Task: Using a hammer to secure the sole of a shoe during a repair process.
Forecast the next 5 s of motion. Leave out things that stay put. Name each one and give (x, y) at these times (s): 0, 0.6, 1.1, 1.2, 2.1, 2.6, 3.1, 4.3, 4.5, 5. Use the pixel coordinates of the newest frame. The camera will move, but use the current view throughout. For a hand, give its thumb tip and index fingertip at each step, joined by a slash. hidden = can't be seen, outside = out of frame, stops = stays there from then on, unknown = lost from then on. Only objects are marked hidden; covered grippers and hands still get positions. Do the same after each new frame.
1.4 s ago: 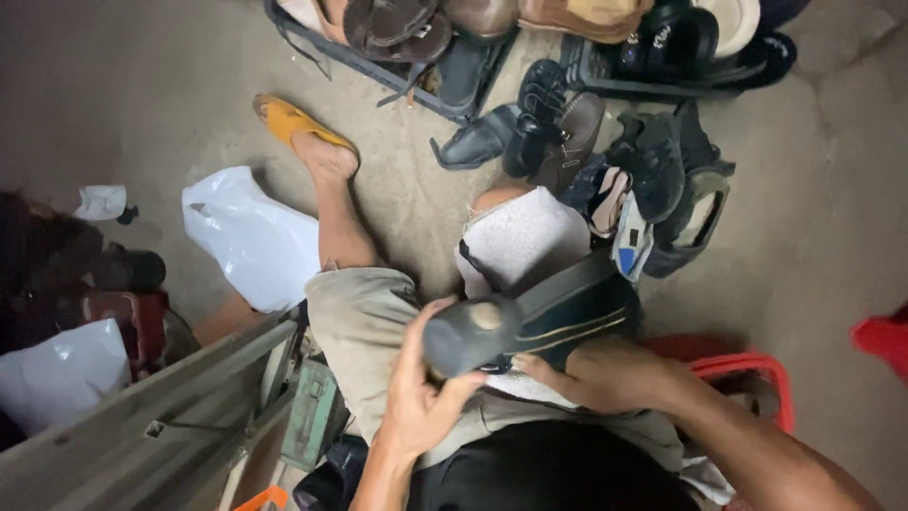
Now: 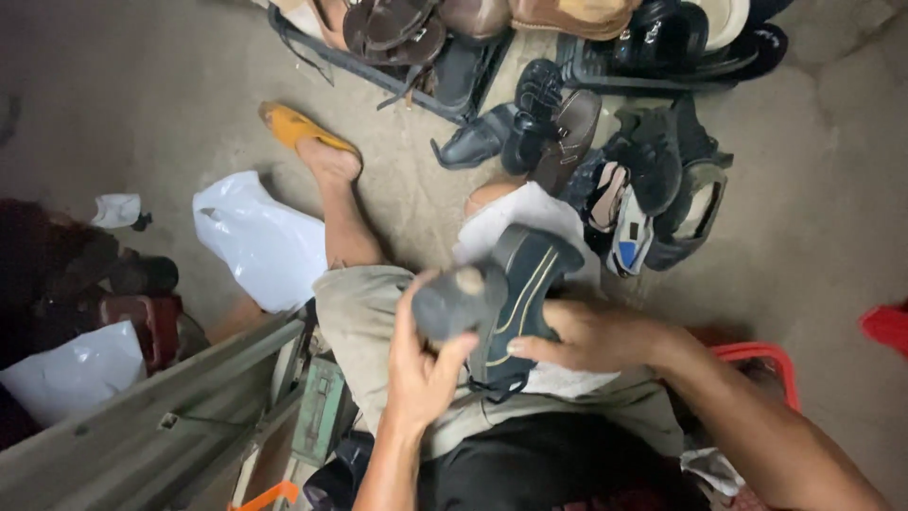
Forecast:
black rubber mallet: (457, 301) (453, 349) (382, 359) (406, 391) (415, 397) (481, 383) (463, 292) (376, 223) (451, 208) (416, 188)
dark sneaker with yellow stripes: (521, 305) (518, 311) (505, 308) (507, 305) (511, 321) (524, 329) (537, 310) (540, 281) (539, 281) (541, 272)
left hand: (471, 341)/(433, 279) (463, 377)/(417, 320) (419, 423)/(341, 336) (425, 445)/(347, 351) (436, 438)/(390, 367) (492, 409)/(453, 355) (486, 336)/(432, 294) (403, 262)/(349, 226) (473, 237)/(444, 233) (444, 218)/(433, 233)
right hand: (514, 342)/(547, 340) (513, 329)/(515, 330) (482, 356)/(516, 338) (478, 354)/(524, 347) (489, 422)/(491, 404) (538, 402)/(546, 383) (540, 378)/(565, 340) (573, 282)/(556, 276) (579, 267)/(564, 267) (587, 266)/(576, 267)

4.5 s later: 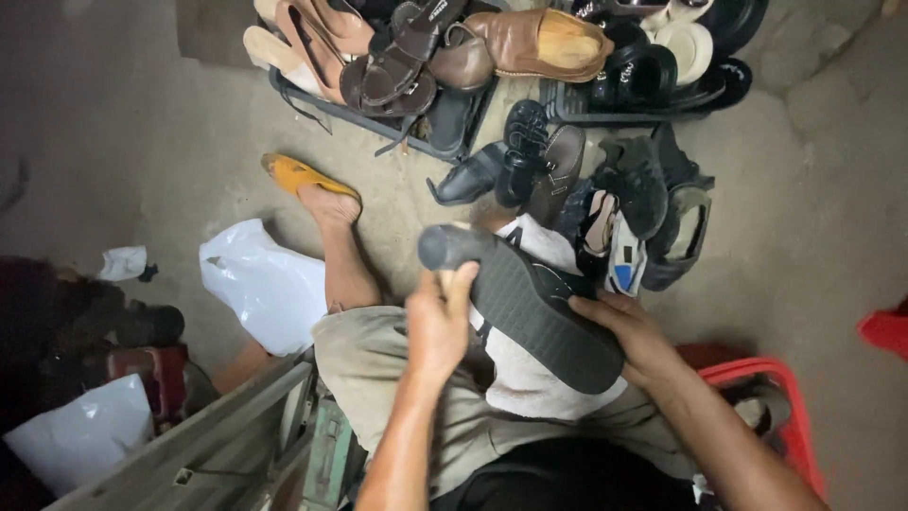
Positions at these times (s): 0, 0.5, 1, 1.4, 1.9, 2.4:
black rubber mallet: (454, 248) (420, 231) (429, 271) (463, 302) (383, 463) (495, 302)
dark sneaker with yellow stripes: (542, 312) (543, 302) (523, 256) (514, 255) (514, 263) (520, 268)
left hand: (477, 274)/(449, 272) (448, 258)/(438, 272) (437, 286)/(441, 309) (479, 331)/(465, 339) (509, 474)/(512, 453) (509, 332)/(494, 332)
right hand: (580, 297)/(566, 297) (587, 294)/(576, 296) (552, 239)/(550, 241) (549, 239)/(548, 245) (551, 247)/(532, 248) (558, 251)/(549, 267)

